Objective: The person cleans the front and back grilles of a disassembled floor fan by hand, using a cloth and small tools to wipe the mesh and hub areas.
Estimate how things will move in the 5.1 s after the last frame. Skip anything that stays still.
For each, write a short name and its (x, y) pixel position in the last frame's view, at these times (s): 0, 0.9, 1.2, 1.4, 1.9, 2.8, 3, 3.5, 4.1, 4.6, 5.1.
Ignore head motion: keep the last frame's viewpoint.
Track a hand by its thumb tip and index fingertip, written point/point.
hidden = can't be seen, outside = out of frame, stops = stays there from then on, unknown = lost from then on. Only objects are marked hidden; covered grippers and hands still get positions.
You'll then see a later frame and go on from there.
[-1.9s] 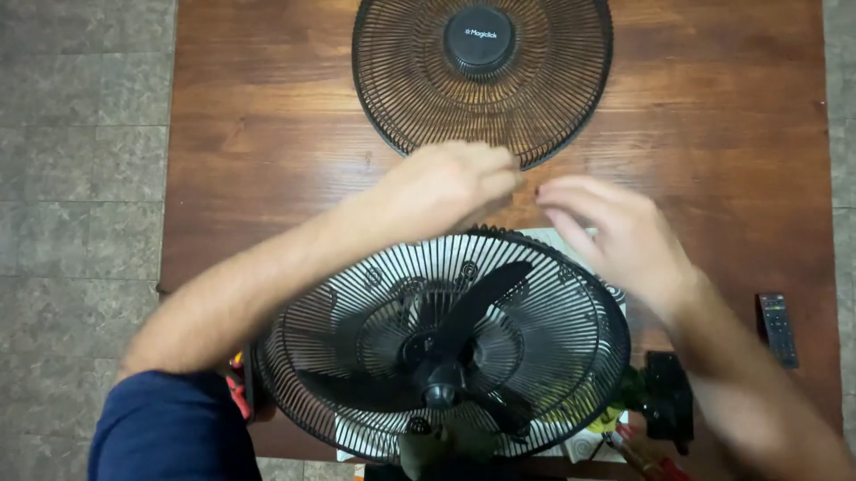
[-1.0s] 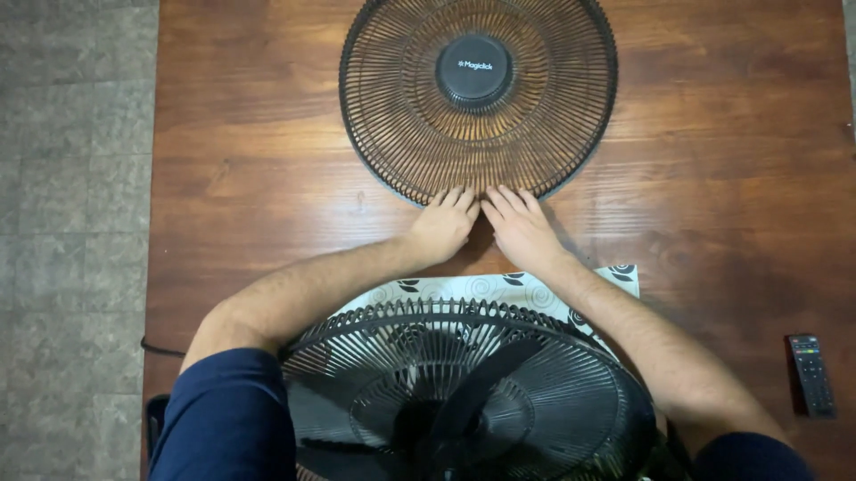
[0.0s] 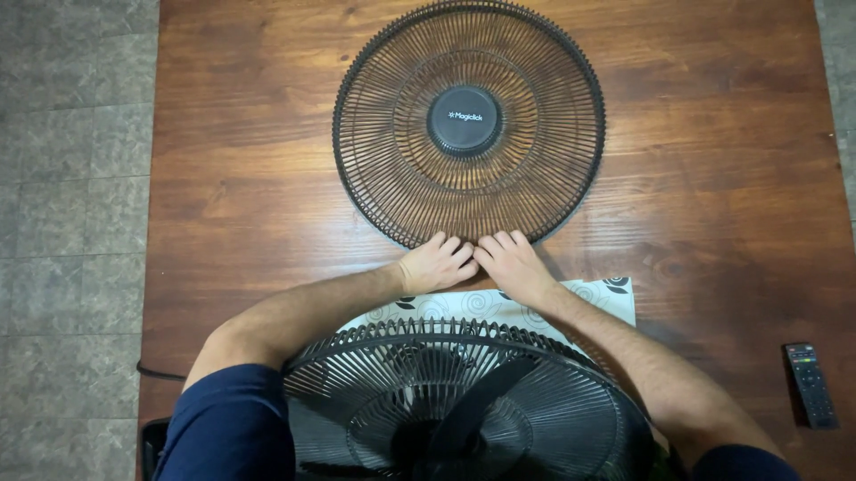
black front fan grille with Magiclick logo: (465, 119) (461, 115) (460, 115) (463, 120) (462, 159) (456, 393) outside outside (472, 447) (492, 429) (500, 405)
left hand: (467, 267)/(471, 263) (462, 271)/(469, 262) (446, 272)/(461, 235) (452, 270)/(457, 243) (460, 302)/(485, 244) outside outside outside outside outside outside
right hand: (480, 261)/(480, 255) (483, 261)/(470, 249) (481, 271)/(469, 247) (486, 271)/(477, 243) (532, 274)/(507, 239) outside outside outside outside outside outside

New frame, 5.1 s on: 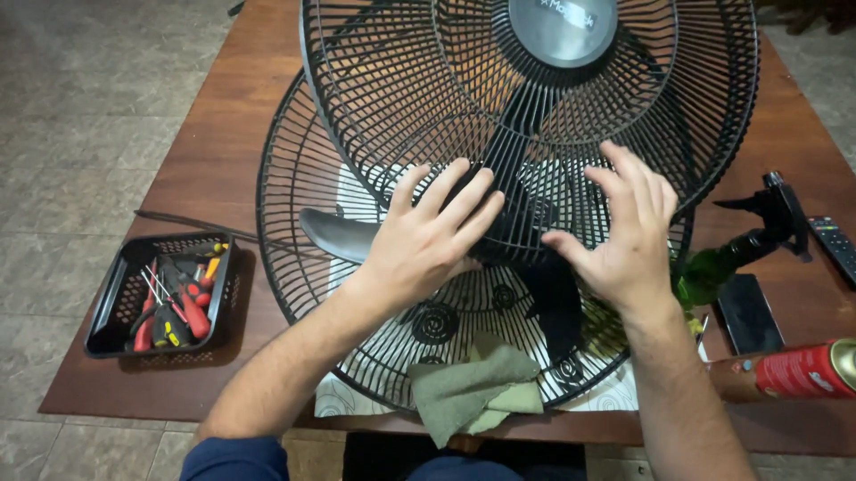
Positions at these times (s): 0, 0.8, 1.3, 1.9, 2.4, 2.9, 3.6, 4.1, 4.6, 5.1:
black front fan grille with Magiclick logo: (562, 19) (533, 10) (531, 5) (528, 8) (524, 7) (534, 18) (488, 160) (492, 172) (489, 210) (494, 220)
green cloth: (475, 393) (475, 393) (475, 393) (475, 393) (475, 393) (475, 393) (475, 393) (493, 403) (498, 475) (432, 469)
left hand: (467, 262)/(499, 197) (468, 243)/(464, 241) (465, 252)/(470, 249) (462, 253)/(473, 248) (458, 254)/(472, 249) (467, 294)/(483, 289) (430, 400)/(446, 387) (443, 412)/(463, 402) (436, 474)/(458, 459) (386, 445)/(395, 440)
right hand: (536, 236)/(589, 168) (508, 159)/(555, 110) (490, 156)/(555, 99) (489, 148)/(562, 84) (500, 96)/(588, 53) (520, 121)/(608, 59) (488, 257)/(545, 199) (489, 251)/(539, 207) (489, 235)/(553, 201) (487, 243)/(563, 199)

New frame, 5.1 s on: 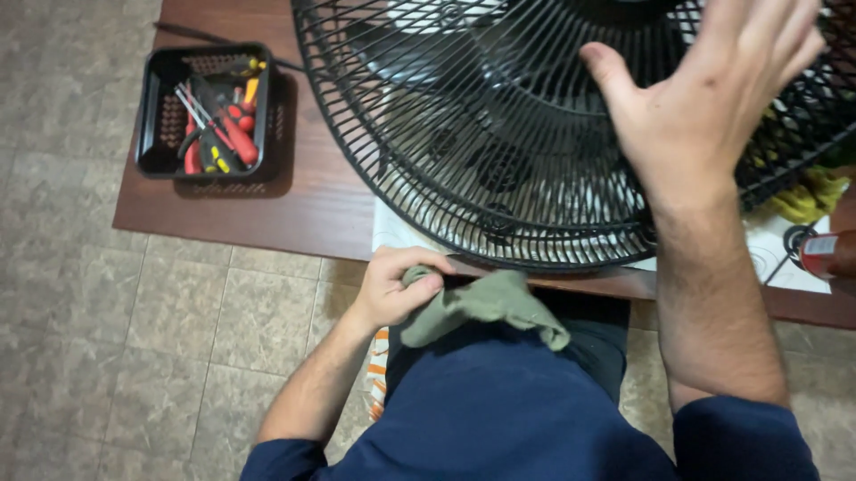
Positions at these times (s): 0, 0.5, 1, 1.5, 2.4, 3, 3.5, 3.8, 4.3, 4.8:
black front fan grille with Magiclick logo: (609, 5) (625, 3) outside outside outside outside outside outside outside outside
green cloth: (481, 305) (447, 293) (456, 297) (456, 295) (451, 295) (419, 278) (381, 251) (386, 254) (389, 258) (389, 262)
left hand: (442, 275)/(450, 272) (459, 241)/(448, 267) (465, 244)/(437, 268) (462, 244)/(463, 250) (464, 245)/(463, 262) (415, 216)/(412, 227) (357, 156)/(329, 135) (384, 140)/(338, 106) (398, 149)/(331, 99) (379, 155)/(311, 101)
right hand: (589, 46)/outside (594, 34)/outside (572, 36)/outside (559, 9)/outside outside (589, 26)/outside (695, 80)/(848, 13) (828, 72)/outside outside (818, 103)/outside

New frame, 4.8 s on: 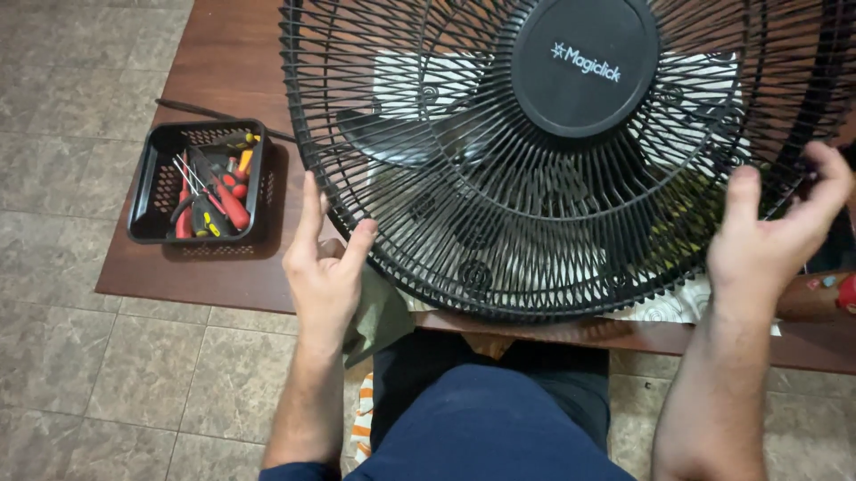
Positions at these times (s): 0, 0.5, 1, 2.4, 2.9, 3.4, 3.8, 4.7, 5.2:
black front fan grille with Magiclick logo: (586, 64) (574, 81) (577, 79) hidden (600, 126) (579, 89) (580, 79) (574, 96) (565, 94)
green cloth: (377, 318) (347, 324) (472, 324) (303, 239) stops
left hand: (368, 220)/(307, 175) (482, 228)/(466, 192) (489, 229)/(475, 206) (292, 201)/(279, 182) (410, 249)/(324, 201) (410, 248)/(327, 198) (404, 236)/(329, 195) (364, 222)/(285, 166) (363, 208)/(291, 144)
right hand: (742, 173)/(810, 146) (560, 216)/(623, 146) (552, 200)/(619, 145) unknown

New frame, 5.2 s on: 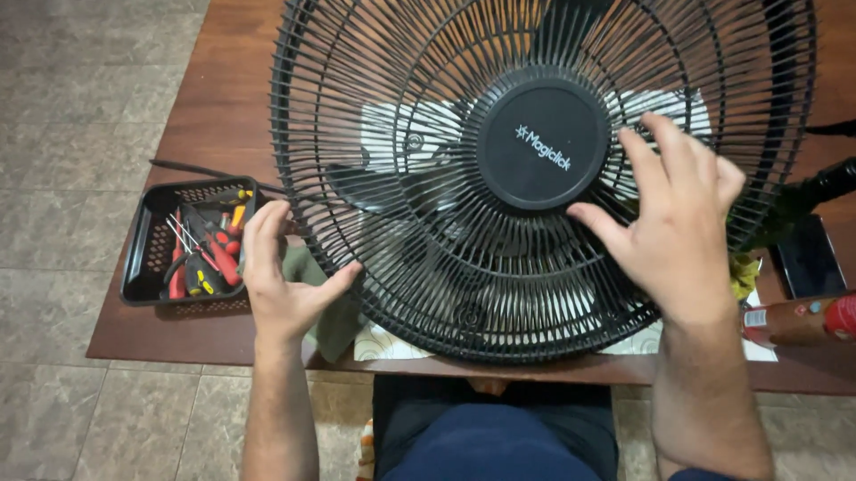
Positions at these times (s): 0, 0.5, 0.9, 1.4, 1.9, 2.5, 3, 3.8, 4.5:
black front fan grille with Magiclick logo: (543, 144) (545, 138) (541, 136) (549, 132) (541, 135) (533, 152) (528, 164) (531, 155) (538, 145)
left hand: (356, 260)/(283, 204) (511, 288)/(480, 215) (506, 284)/(468, 233) (506, 294)/(460, 234) (363, 255)/(291, 229) (315, 248)/(256, 228) (311, 241)/(260, 220) (291, 201)/(261, 173) (279, 150)/(254, 114)
right hand: (568, 211)/(623, 133) (576, 217)/(620, 128) (607, 217)/(615, 124) (604, 210)/(621, 109) (597, 201)/(624, 122) (579, 224)/(607, 160) (572, 237)/(596, 169) (560, 237)/(587, 151) (551, 237)/(584, 153)

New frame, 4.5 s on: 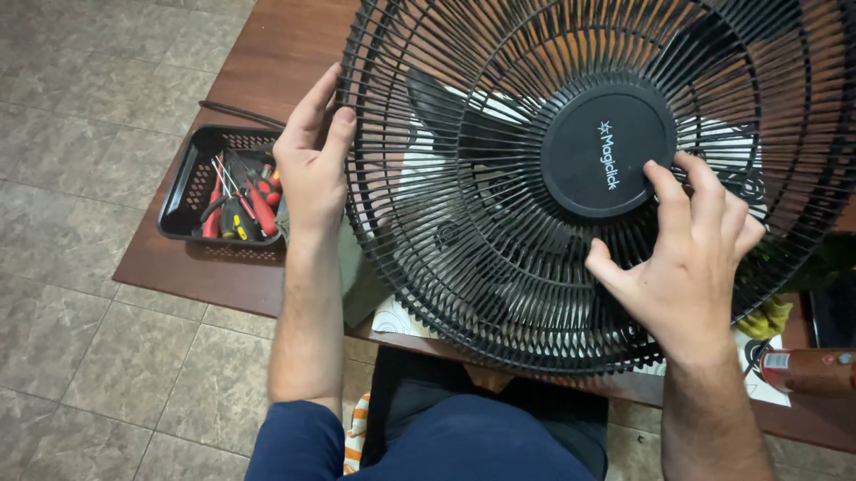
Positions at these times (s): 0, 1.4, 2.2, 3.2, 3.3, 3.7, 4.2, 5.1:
black front fan grille with Magiclick logo: (610, 151) (580, 154) (565, 157) (543, 152) (548, 155) (584, 137) (598, 136) (591, 139)
left hand: (350, 111)/(333, 71) (370, 187)/(339, 160) (517, 211)/(525, 126) (515, 211)/(506, 121) (520, 211)/(511, 121) (539, 190)/(549, 104) (534, 200)/(529, 140) (488, 353)/(545, 284)
right hand: (598, 245)/(652, 167) (540, 231)/(610, 107) (528, 219)/(598, 123) (518, 219)/(537, 93) (524, 216)/(546, 89) (576, 155)/(620, 54) (560, 208)/(599, 76) (558, 208)/(598, 77)

